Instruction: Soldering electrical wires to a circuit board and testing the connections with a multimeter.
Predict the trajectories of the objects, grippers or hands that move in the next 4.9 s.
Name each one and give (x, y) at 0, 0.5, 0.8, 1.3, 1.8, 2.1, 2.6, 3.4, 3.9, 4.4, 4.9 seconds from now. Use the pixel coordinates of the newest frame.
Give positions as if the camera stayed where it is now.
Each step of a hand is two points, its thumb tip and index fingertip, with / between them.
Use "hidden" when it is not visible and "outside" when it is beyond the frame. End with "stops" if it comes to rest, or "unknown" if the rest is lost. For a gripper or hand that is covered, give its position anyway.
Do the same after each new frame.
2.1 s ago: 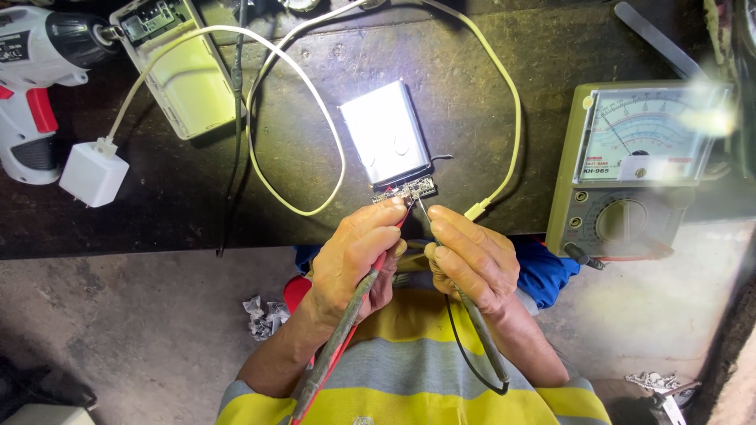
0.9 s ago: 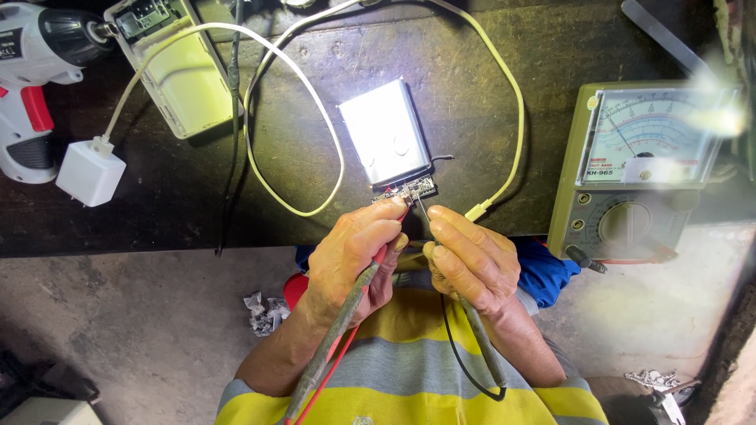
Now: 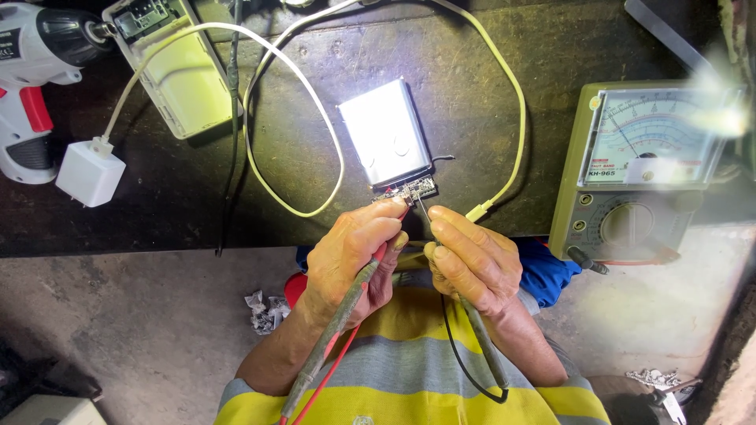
red multimeter probe: (354, 293) (349, 290) (348, 289) (346, 288) (365, 301) (383, 321) (390, 328) (400, 329) stops
black multimeter probe: (468, 302) (468, 302) (470, 302) (470, 302) (546, 301) (555, 251) (548, 246) (547, 246) (542, 249) (540, 249) (537, 254)
left hand: (405, 240)/(402, 224) (402, 233)/(402, 220) (402, 234)/(402, 220) (402, 233)/(402, 220) (408, 254)/(405, 239) (414, 262)/(411, 244) (416, 259)/(413, 243) (420, 254)/(415, 242) stops
right hand: (422, 251)/(430, 256) (420, 247)/(431, 253) (422, 247)/(432, 254) (420, 247)/(431, 253) (464, 244)/(485, 241) (445, 200)/(450, 197) (438, 196)/(451, 195) (438, 195)/(455, 197) (438, 199)/(460, 202) (436, 198)/(458, 201) (434, 200)/(453, 203)

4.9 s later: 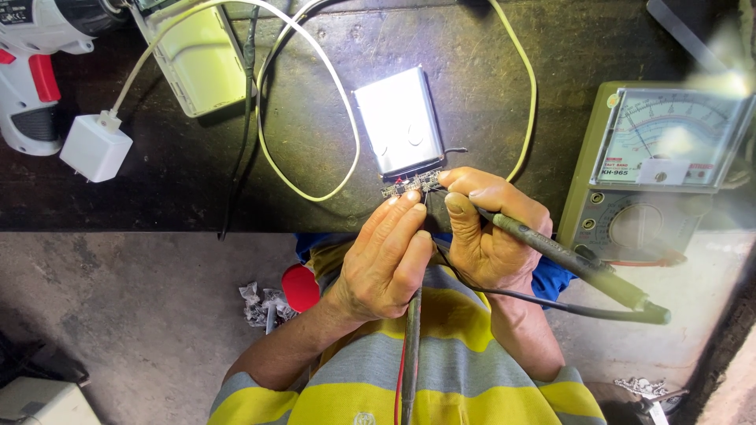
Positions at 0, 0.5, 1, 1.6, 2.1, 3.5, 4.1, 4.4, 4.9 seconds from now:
red multimeter probe: (413, 316) (413, 316) (413, 316) (415, 318) (408, 321) (407, 319) (404, 315) (373, 306) (323, 293)
black multimeter probe: (549, 248) (545, 251) (541, 252) (543, 252) (552, 249) (553, 248) (552, 250) (574, 262) (557, 290)
left hand: (432, 241)/(428, 233) (433, 242)/(429, 231) (432, 243)/(431, 231) (435, 242)/(431, 232) (430, 247)/(428, 231) (430, 244)/(427, 226) (429, 246)/(426, 227) (410, 274)/(404, 251) (361, 251)/(355, 235)
right hand: (447, 190)/(465, 194) (446, 194)/(464, 201) (443, 195)/(462, 206) (444, 194)/(463, 205) (451, 196)/(469, 204) (452, 193)/(471, 203) (450, 197)/(474, 204) (468, 208)/(492, 212) (473, 242)/(496, 235)

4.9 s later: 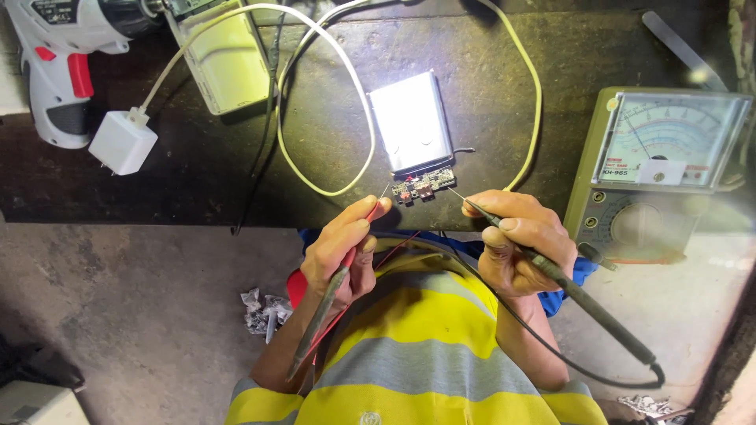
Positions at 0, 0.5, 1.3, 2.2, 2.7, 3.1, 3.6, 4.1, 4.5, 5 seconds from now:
red multimeter probe: (335, 281) (325, 289) (348, 279) (315, 279) (350, 251) (354, 246) (358, 245) stops
black multimeter probe: (561, 280) (542, 267) (540, 267) (540, 257) (538, 255) (534, 259) (525, 264) (492, 268) stops
left hand: (372, 242)/(368, 226) (371, 253)/(366, 232) (381, 254)/(386, 230) (358, 258)/(364, 223) (387, 213)/(370, 206) (385, 198)/(369, 202) (388, 196)/(375, 206) (390, 198)/(381, 207) stops
right hand: (480, 234)/(502, 229) (479, 228)/(496, 223) (476, 229)/(489, 222) (478, 219)/(492, 219) (480, 217)/(494, 214) (473, 224)/(489, 221) (457, 231)/(476, 228) (435, 230)/(437, 234) stops

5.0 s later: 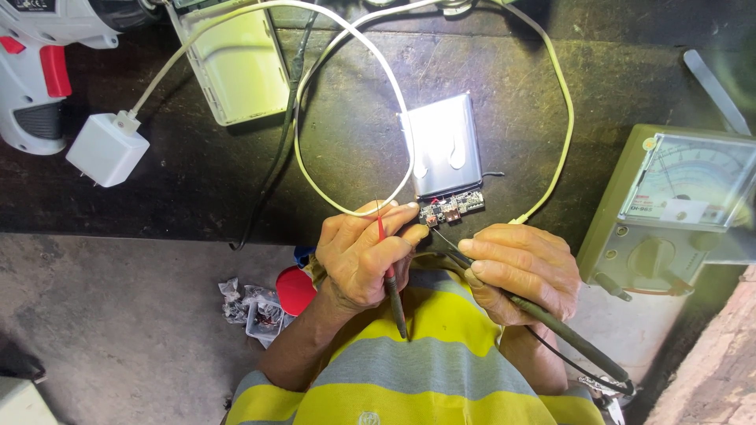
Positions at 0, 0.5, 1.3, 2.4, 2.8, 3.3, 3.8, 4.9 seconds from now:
red multimeter probe: (391, 277) (391, 277) (372, 328) (602, 347) (666, 353) outside hidden (500, 285)
black multimeter probe: (534, 309) (542, 310) (576, 338) (579, 406) (671, 414) (713, 372) (640, 342) (516, 307)
white USB charger adapter: (108, 149) (108, 149) (108, 149) (108, 149) (108, 149) (108, 149) (105, 165) outside
white USB cable: (297, 136) (297, 136) (297, 136) (297, 136) (297, 136) (297, 136) (297, 136) (250, 217)
left hand: (422, 232)/(413, 239) (422, 234)/(416, 239) (385, 292)/(393, 285) (573, 354)/(602, 335) (549, 355)/(561, 332) (496, 371)/(501, 358) (110, 205)/(40, 185) outside
right hand: (469, 270)/(471, 273) (475, 272)/(480, 275) (585, 303)/(580, 299) (525, 375)/(553, 371) (644, 350)/(684, 380) (711, 331)/outside (672, 268)/(677, 280) (504, 265)/(516, 262)

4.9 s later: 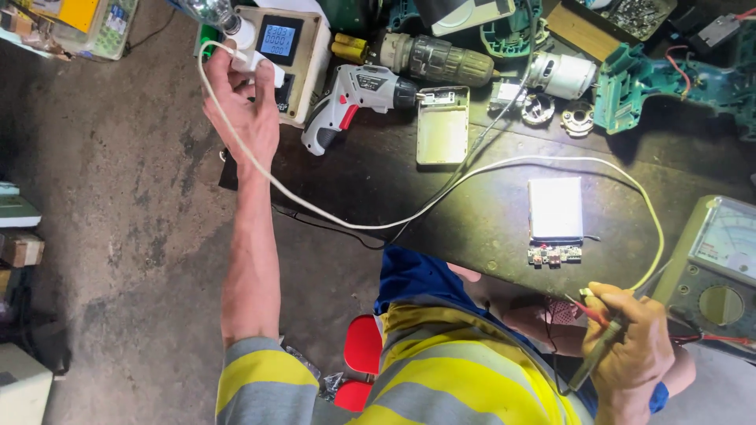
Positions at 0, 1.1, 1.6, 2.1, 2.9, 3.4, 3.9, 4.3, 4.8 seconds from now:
red multimeter probe: (594, 315) hidden outside outside (638, 403) (627, 403) (589, 356) (568, 339) (580, 315)
black multimeter probe: (608, 336) hidden outside (641, 406) (646, 356) (637, 380) (617, 349) (593, 342) (595, 332)
white USB charger adapter: (257, 66) (290, 59) (305, 56) (331, 62) (334, 45) (336, 67) (362, 81) (362, 81) hidden
white USB cable: (431, 203) (396, 244) (408, 233) (394, 236) (387, 228) (376, 232) (432, 225) (420, 221) (443, 219)
left hand: (264, 61)/(235, 44) (282, 53)/(260, 52) (278, 50)/(271, 61) (281, 55)/(274, 41) (289, 52)/(271, 42) (275, 60)/(268, 77) unknown

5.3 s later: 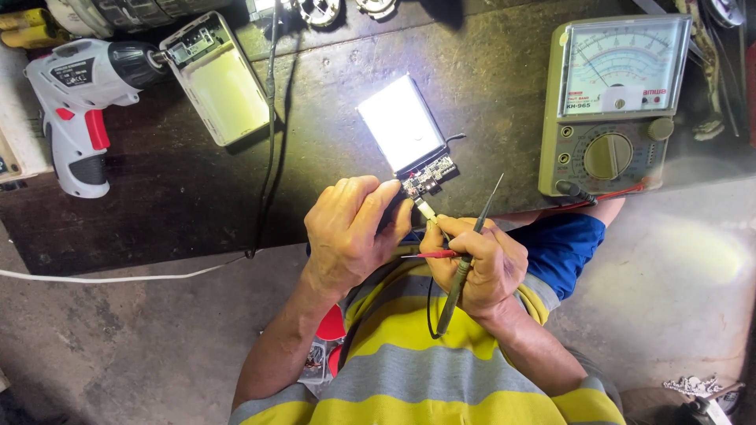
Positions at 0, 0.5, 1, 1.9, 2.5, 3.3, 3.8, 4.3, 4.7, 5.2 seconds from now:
red multimeter probe: (441, 254) (441, 250) (440, 246) (471, 278) (654, 368) (654, 344) (662, 351) (668, 348) (665, 343) (650, 342)
black multimeter probe: (467, 262) (466, 256) (464, 251) (490, 272) (657, 348) (654, 341) (667, 342) (673, 340) (671, 334) (653, 334)
white USB cable: (189, 274) (190, 267) (194, 257) (175, 303) stops
left hand: (406, 197)/(397, 186) (409, 198)/(398, 183) (407, 196)/(398, 180) (396, 201)/(390, 188) (524, 155)/(532, 167) (658, 126)/(624, 149) (611, 141)/(632, 115) (641, 149)/(624, 134) (648, 152)/(644, 134) (644, 146)/(665, 150)
right hand: (437, 222)/(453, 247) (431, 218)/(451, 244) (431, 215)/(450, 238) (436, 245)/(474, 258) (611, 296)/(663, 331) (630, 292)/(657, 307) (631, 293)/(659, 311) (644, 294)/(671, 311) (642, 288)/(668, 307) (617, 284)/(651, 309)

